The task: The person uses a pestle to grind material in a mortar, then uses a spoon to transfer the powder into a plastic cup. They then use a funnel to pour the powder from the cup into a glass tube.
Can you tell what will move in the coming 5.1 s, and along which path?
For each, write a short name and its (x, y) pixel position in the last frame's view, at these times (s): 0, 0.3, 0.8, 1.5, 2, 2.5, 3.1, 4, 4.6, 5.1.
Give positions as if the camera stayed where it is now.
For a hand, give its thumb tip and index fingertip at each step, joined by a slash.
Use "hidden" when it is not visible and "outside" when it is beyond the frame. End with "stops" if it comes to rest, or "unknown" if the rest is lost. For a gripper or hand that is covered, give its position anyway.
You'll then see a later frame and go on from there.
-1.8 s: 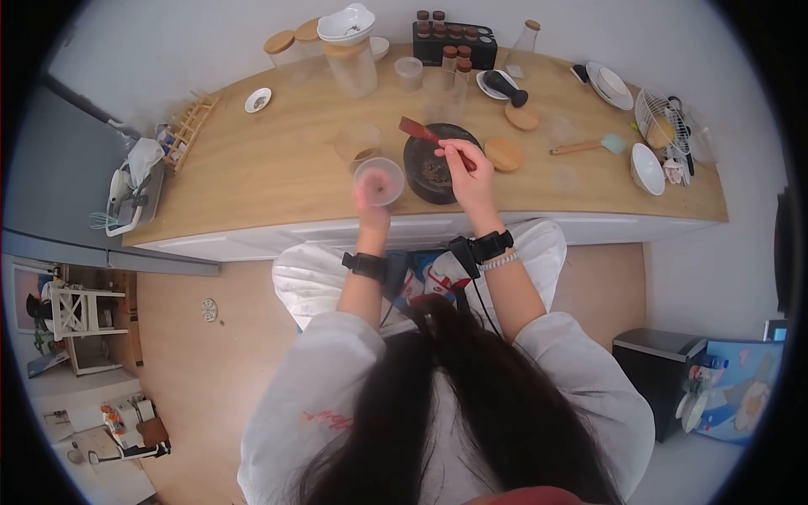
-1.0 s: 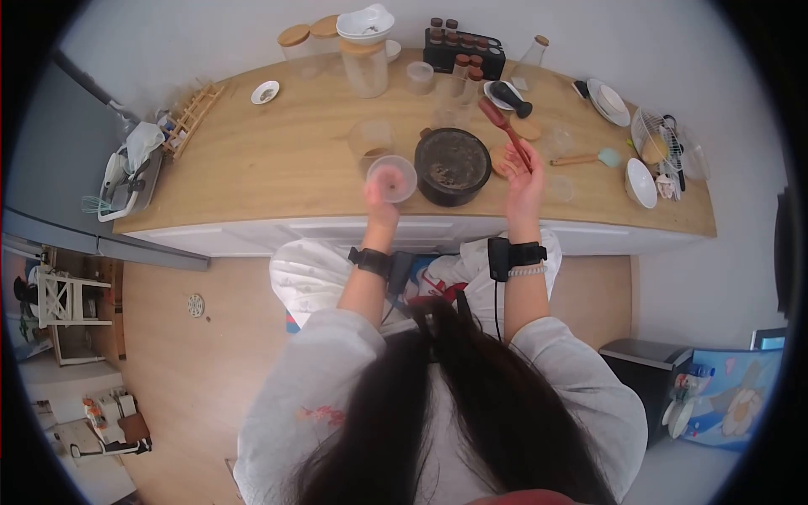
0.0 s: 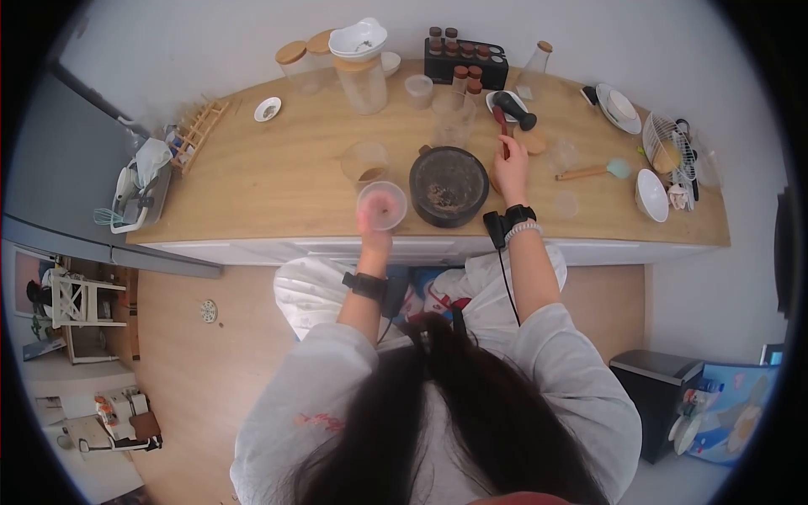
clear plastic funnel with glass tube: (381, 206) (381, 205) (382, 204) (383, 207) (382, 206) (382, 206) (382, 213) (337, 198) (333, 193) (336, 187)
left hand: (354, 211)/(383, 194) (355, 210)/(381, 194) (355, 211)/(383, 193) (359, 211)/(386, 197) (354, 212)/(386, 197) (355, 211)/(384, 196) (359, 217)/(384, 203) (307, 200)/(348, 191) (309, 184)/(348, 189) (303, 180)/(356, 194)
right hand: (500, 151)/(501, 139) (496, 157)/(496, 141) (479, 158)/(485, 143) (478, 158)/(482, 144) (479, 157)/(483, 141) (506, 146)/(504, 135) (505, 148)/(501, 143) stops

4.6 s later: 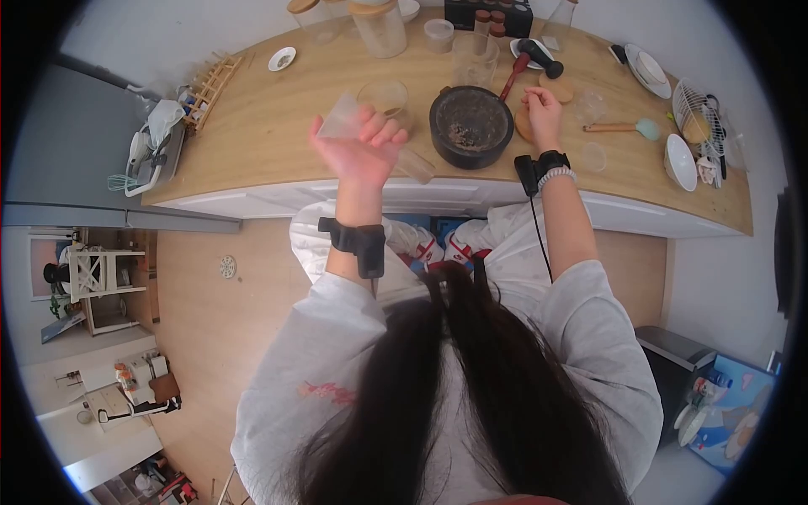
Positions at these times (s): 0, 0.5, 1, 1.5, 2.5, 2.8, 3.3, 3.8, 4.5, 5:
red-brown wooden spoon: (513, 77) (513, 77) (513, 77) (513, 77) (512, 74) (513, 73) (519, 75) (528, 75) (479, 39) (480, 44)
clear plastic funnel with glass tube: (345, 122) (347, 113) (377, 132) (327, 126) (329, 111) stops
left hand: (320, 115)/(361, 118) (312, 108)/(368, 120) (342, 129)/(386, 120) (305, 135)/(336, 121) (306, 115)/(342, 108) stops
right hand: (530, 94)/(525, 91) (530, 94)/(525, 90) (529, 94)/(526, 91) (519, 98)/(515, 87) (509, 102)/(502, 91) (509, 101)/(502, 93) (515, 101)/(509, 94) (521, 100)/(518, 87) (492, 19)/(487, 33) (488, 26)/(493, 36)

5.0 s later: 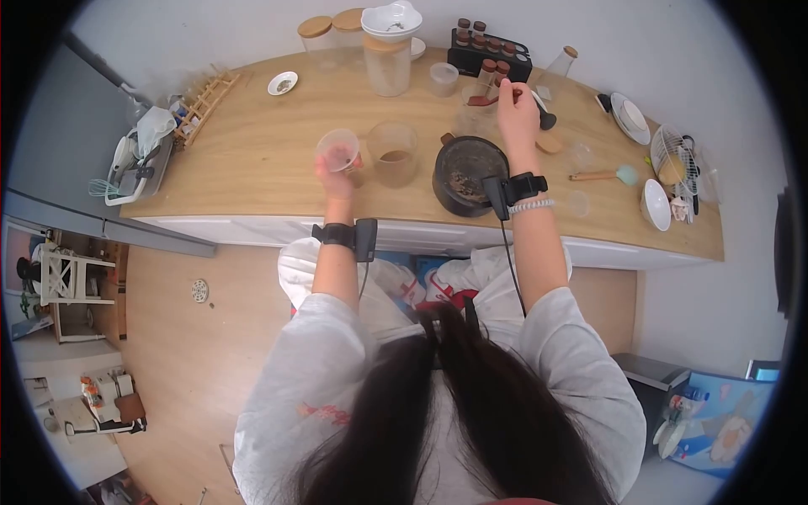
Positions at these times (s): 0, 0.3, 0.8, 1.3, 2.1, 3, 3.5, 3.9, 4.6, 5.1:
red-brown wooden spoon: (492, 98) (483, 103) (480, 109) (478, 110) (506, 107) (489, 108) (503, 104) (518, 108) (497, 172) (485, 177)
right hand: (505, 83)/(506, 92) (494, 86)/(496, 95) (488, 92)/(490, 98) (483, 91)/(488, 98) (534, 98)/(522, 102) (495, 92)/(495, 99) (530, 96)/(522, 98) (557, 108)/(545, 109) (508, 172)/(504, 169) (495, 170)/(494, 170)

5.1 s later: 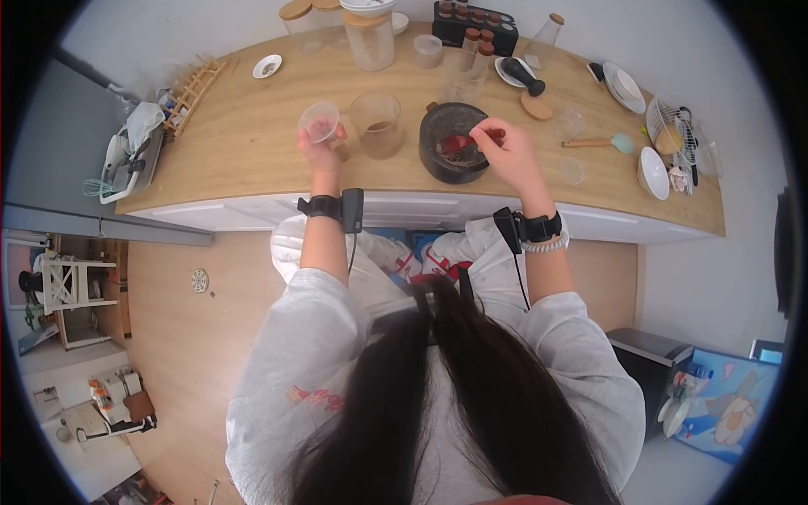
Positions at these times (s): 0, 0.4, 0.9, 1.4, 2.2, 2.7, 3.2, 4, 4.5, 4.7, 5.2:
right hand: (478, 131)/(478, 132) (482, 137)/(480, 137) (480, 135)/(476, 134) (477, 118)/(476, 125) (466, 111)/(466, 125) (463, 119)/(466, 132) (470, 120)/(473, 133) (476, 117)/(482, 131) stops

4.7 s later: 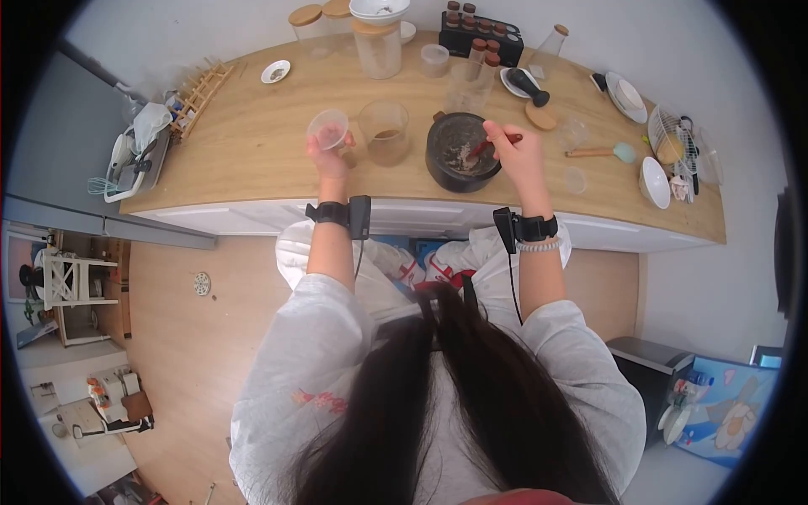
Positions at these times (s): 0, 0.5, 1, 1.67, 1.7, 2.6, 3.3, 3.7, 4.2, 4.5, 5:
red-brown wooden spoon: (486, 144) (483, 143) (486, 144) (508, 73) (507, 72) (487, 75) (476, 79) (473, 85) stops
right hand: (488, 124)/(491, 143) (486, 124)/(487, 141) (492, 123)/(490, 140) (532, 68)/(516, 78) (527, 64)/(514, 74) (502, 68)/(494, 70) (483, 72)/(479, 75) (479, 74)/(481, 76) (474, 76)/(481, 82) (475, 73)/(477, 81) (481, 72)/(477, 80)

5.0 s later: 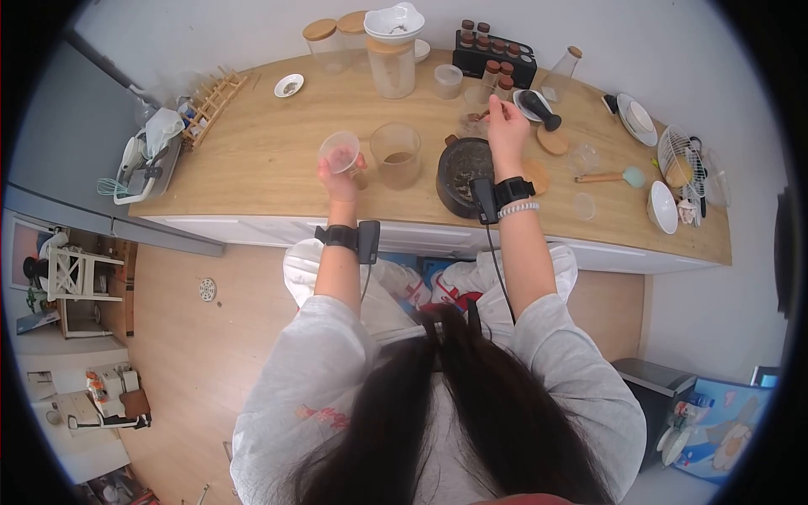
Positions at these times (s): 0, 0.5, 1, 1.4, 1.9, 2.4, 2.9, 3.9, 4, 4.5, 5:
red-brown wooden spoon: (486, 114) (492, 112) (489, 114) (489, 114) (491, 114) (492, 113) (494, 105) (516, 171) (510, 175) (509, 175) (499, 173)
right hand: (494, 98)/(491, 105) (508, 101)/(501, 104) (501, 99)/(498, 103) (502, 102)/(498, 104) (506, 104)/(500, 104) (510, 105)/(503, 104) (529, 107)/(519, 105) (549, 153)/(541, 153) (521, 156)/(517, 157) (515, 162)/(515, 163) (509, 169)/(508, 169)

